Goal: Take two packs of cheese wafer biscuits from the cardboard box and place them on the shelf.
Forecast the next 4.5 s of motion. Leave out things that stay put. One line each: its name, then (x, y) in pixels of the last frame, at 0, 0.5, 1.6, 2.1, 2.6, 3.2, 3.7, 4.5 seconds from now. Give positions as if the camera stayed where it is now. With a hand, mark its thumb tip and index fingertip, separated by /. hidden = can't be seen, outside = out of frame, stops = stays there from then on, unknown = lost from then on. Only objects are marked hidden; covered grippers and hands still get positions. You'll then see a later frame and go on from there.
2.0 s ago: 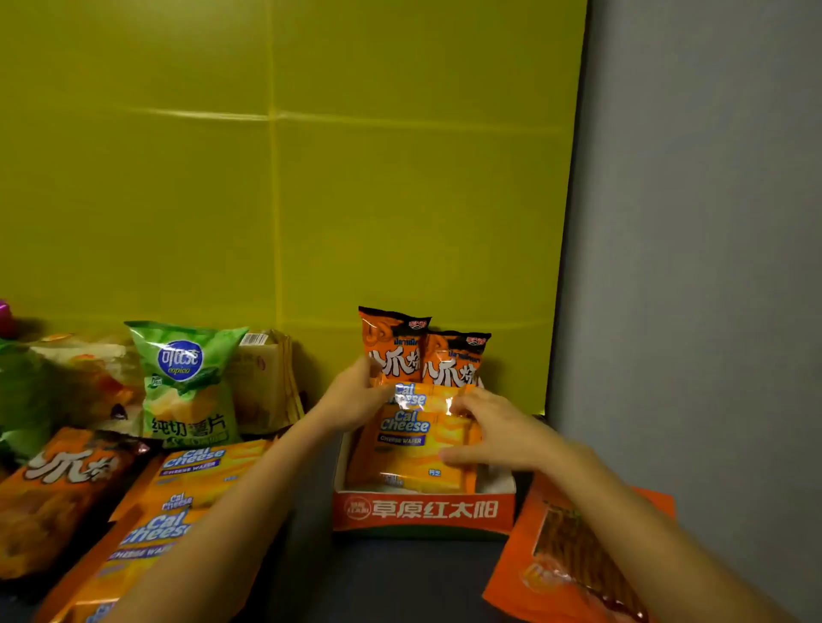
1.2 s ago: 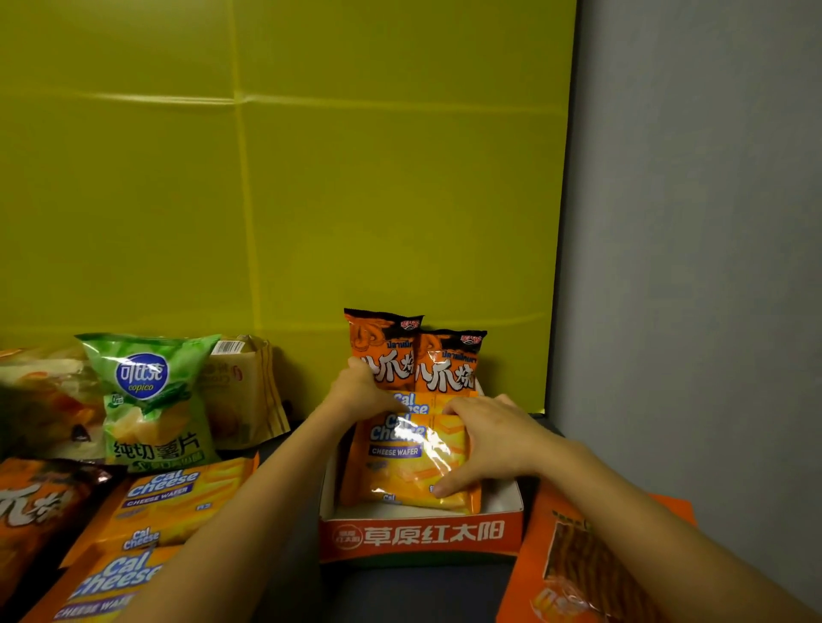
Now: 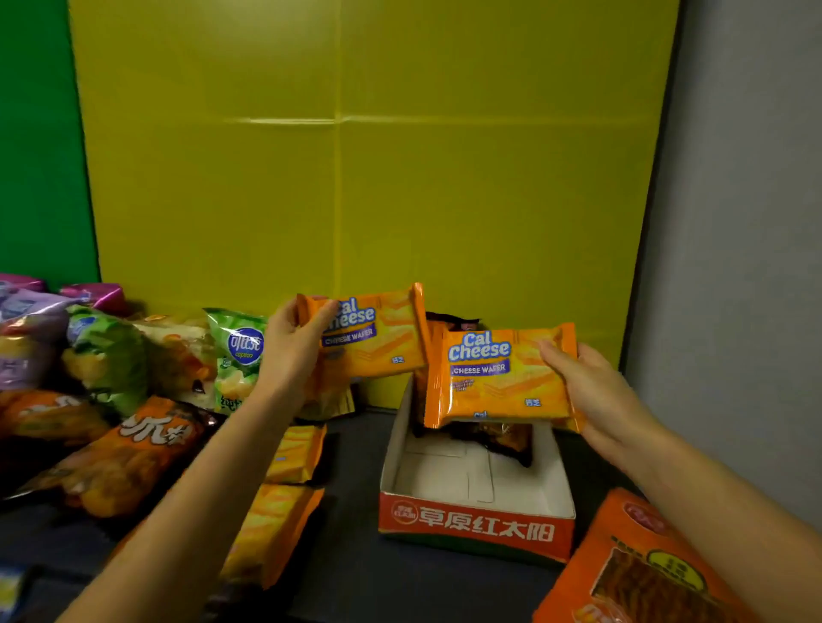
orange Cal Cheese wafer pack: (498, 375) (261, 379) outside outside outside outside outside outside
orange Cal Cheese wafer pack: (363, 335) outside outside outside outside outside outside outside
left hand: (338, 297)/(337, 302) outside outside outside outside outside outside outside
right hand: (535, 339)/(526, 336) (281, 335)/(280, 334) outside outside outside outside outside outside

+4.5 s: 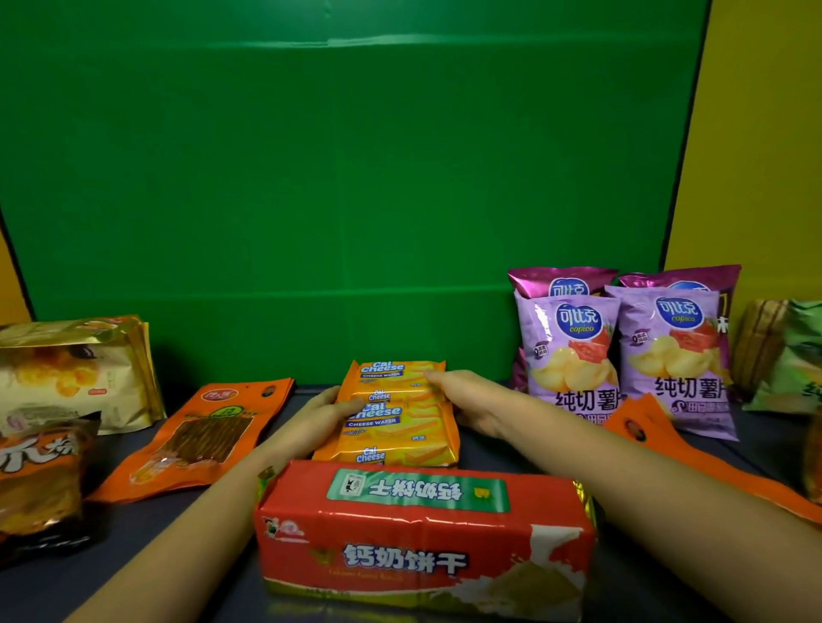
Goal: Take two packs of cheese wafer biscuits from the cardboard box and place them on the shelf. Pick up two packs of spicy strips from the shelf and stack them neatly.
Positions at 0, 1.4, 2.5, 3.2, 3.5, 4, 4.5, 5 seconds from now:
orange spicy strips pack: (700, 460) (707, 508) (742, 458) (550, 371) (338, 381) (226, 349) (235, 326) (228, 374)
orange spicy strips pack: hidden hidden (818, 574) outside outside outside (123, 422) (190, 435)
left hand: (366, 401)/(366, 393) (804, 596)/(744, 596) (756, 532)/(787, 505) unknown
right hand: (423, 377)/(410, 387) outside/(788, 530) outside (659, 404)/(642, 403) (430, 395)/(404, 397) (286, 356)/(251, 373) (275, 312)/(255, 319) (250, 339)/(255, 318)

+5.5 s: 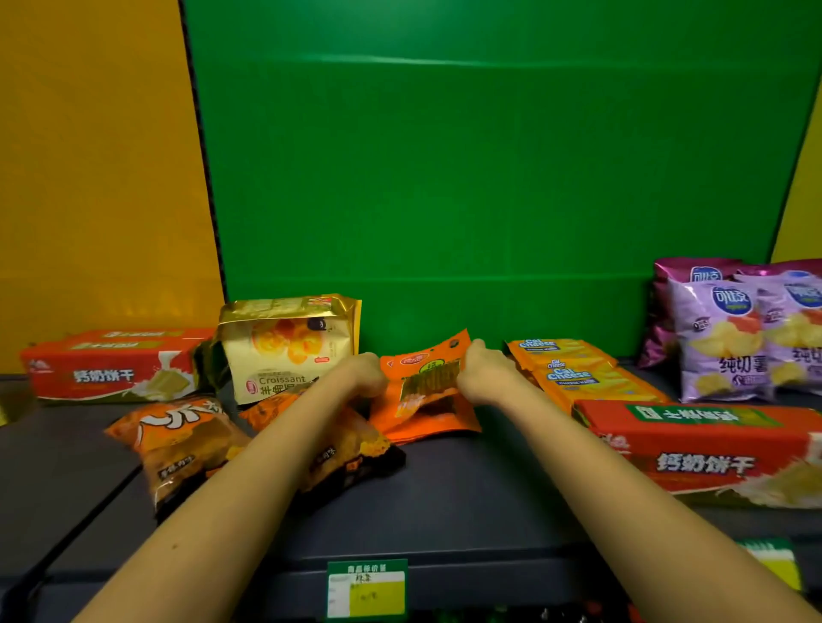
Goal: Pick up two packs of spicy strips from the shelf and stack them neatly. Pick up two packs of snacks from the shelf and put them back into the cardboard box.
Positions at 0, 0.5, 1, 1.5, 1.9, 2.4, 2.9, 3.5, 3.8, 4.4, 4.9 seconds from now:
orange and black snack bag: (180, 447) (180, 447) (180, 447) (184, 449) (186, 425) (299, 312) outside outside outside outside outside
orange and black snack bag: (337, 447) (337, 447) (337, 447) (299, 442) (291, 438) (519, 338) outside hidden hidden outside outside
left hand: (376, 385)/(376, 388) (393, 394)/(388, 389) (295, 342)/(274, 331) (179, 419)/(178, 453) (206, 444)/(178, 397) (332, 377)/(319, 300) outside outside outside outside outside
right hand: (470, 370)/(477, 351) (441, 395)/(437, 381) (381, 366)/(390, 345) (271, 439)/(304, 395) (264, 433)/(312, 377) (489, 346)/(553, 288) outside unknown

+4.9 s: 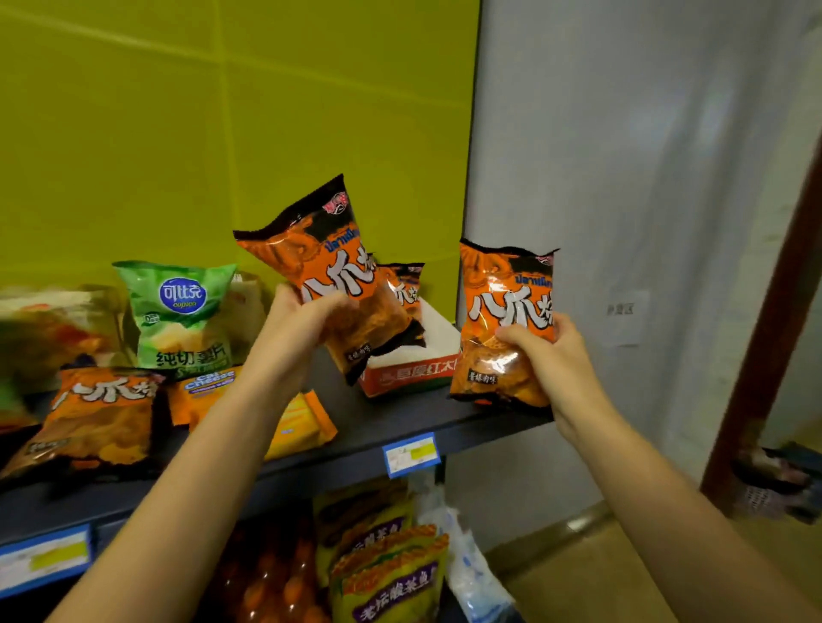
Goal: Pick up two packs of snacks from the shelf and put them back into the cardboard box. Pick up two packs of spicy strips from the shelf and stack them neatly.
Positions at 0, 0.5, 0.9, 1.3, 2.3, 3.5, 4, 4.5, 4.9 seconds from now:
orange and black snack bag: (334, 280) (380, 280) (374, 304) (369, 307) (375, 310) (375, 310) (375, 310) hidden hidden
orange and black snack bag: (506, 324) (482, 271) (430, 283) (418, 305) (426, 306) (426, 306) (426, 306) hidden hidden
orange spicy strips pack: (496, 376) (496, 376) (496, 376) (496, 376) (492, 383) (490, 343) (241, 437) outside outside
orange spicy strips pack: hidden hidden hidden hidden (511, 402) (469, 345) outside hidden hidden
left hand: (361, 300)/(343, 268) (398, 287)/(381, 273) (387, 317)/(358, 296) (376, 312)/(351, 294) (477, 365)/(466, 389) (416, 344)/(429, 344) unknown
right hand: (494, 326)/(522, 305) (472, 269)/(479, 262) (423, 292)/(430, 287) (411, 308)/(430, 286) (531, 366)/(543, 370) (544, 310)/(532, 309) (310, 376)/(301, 371) outside outside

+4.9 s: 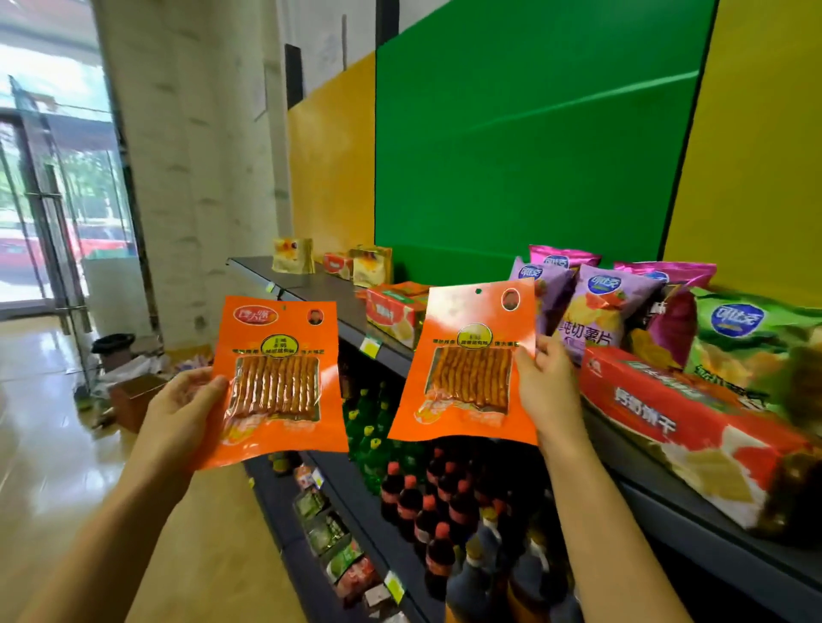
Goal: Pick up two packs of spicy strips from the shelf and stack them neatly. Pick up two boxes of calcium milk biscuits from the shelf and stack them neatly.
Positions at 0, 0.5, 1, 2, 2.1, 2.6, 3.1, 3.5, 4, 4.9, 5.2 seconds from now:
orange spicy strips pack: (471, 366) (419, 307) (407, 276) (423, 263) (414, 260) (396, 281) (397, 290) stops
orange spicy strips pack: (275, 382) (263, 321) (279, 280) (389, 285) (390, 287) (382, 291) (384, 297) (380, 295) hidden hidden hidden
red calcium milk biscuit pack: (398, 312) (398, 312) (398, 312) (398, 312) (398, 312) (398, 312) (398, 312) (398, 312) (395, 316) (562, 432) (700, 617)
left hand: (223, 374)/(229, 366) (234, 309)/(241, 313) (267, 273)/(270, 279) (386, 281)/(382, 281) (388, 283)/(385, 285) (381, 280)/(378, 280) (380, 278)/(389, 280) (379, 280)/(388, 278) (365, 265)/(365, 268) (509, 330)/(536, 315) (611, 405)/(666, 343)
right hand: (515, 343)/(513, 339) (438, 283)/(442, 280) (410, 254)/(417, 250) (425, 245)/(428, 243) (421, 245)/(416, 245) (408, 273)/(399, 270) (399, 287)/(409, 294) (393, 279)/(413, 283) (368, 286)/(399, 280) (430, 392)/(555, 391) (505, 512)/(672, 559)

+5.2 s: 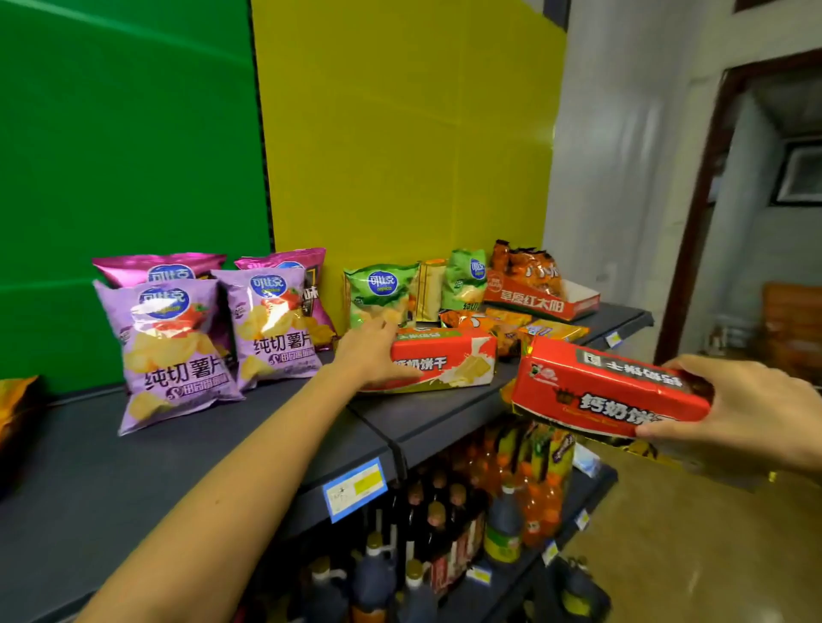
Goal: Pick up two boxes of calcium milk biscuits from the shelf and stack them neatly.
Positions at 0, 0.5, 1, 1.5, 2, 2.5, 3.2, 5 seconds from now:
red calcium milk biscuit pack: (614, 396) (578, 364) (337, 363) outside hidden hidden hidden hidden
red calcium milk biscuit pack: (426, 360) (412, 340) outside hidden hidden hidden hidden hidden
left hand: (425, 370)/(400, 310) (398, 352)/(372, 307) outside unknown
right hand: (630, 432)/(649, 371) (604, 401)/(619, 345) (336, 413)/(381, 335) unknown

